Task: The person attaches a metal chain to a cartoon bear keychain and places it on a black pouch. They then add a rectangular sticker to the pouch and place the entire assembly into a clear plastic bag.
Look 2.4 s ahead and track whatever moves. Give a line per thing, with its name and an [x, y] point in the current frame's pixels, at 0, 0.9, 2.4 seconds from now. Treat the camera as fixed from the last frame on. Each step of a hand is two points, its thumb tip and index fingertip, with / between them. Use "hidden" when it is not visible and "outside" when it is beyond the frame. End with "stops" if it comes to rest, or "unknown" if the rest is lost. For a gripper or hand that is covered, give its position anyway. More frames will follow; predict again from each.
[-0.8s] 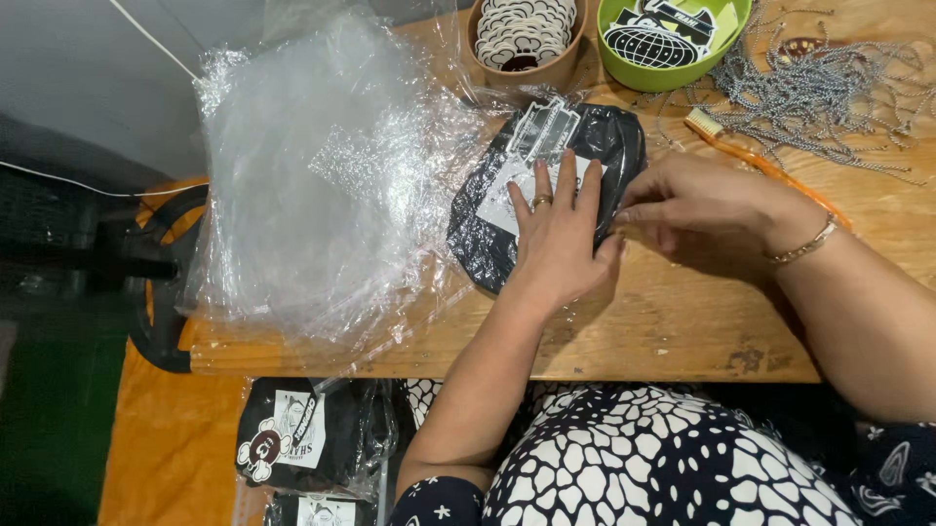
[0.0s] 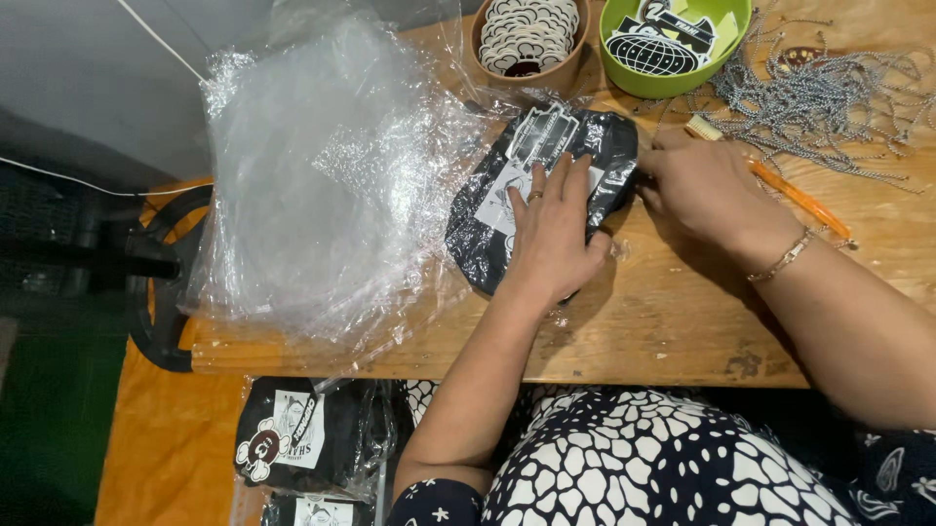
left hand: [603, 236]/[584, 157] [575, 216]/[578, 177] [583, 233]/[588, 195]
right hand: [643, 189]/[646, 178] [602, 253]/[610, 236] [647, 190]/[655, 167]

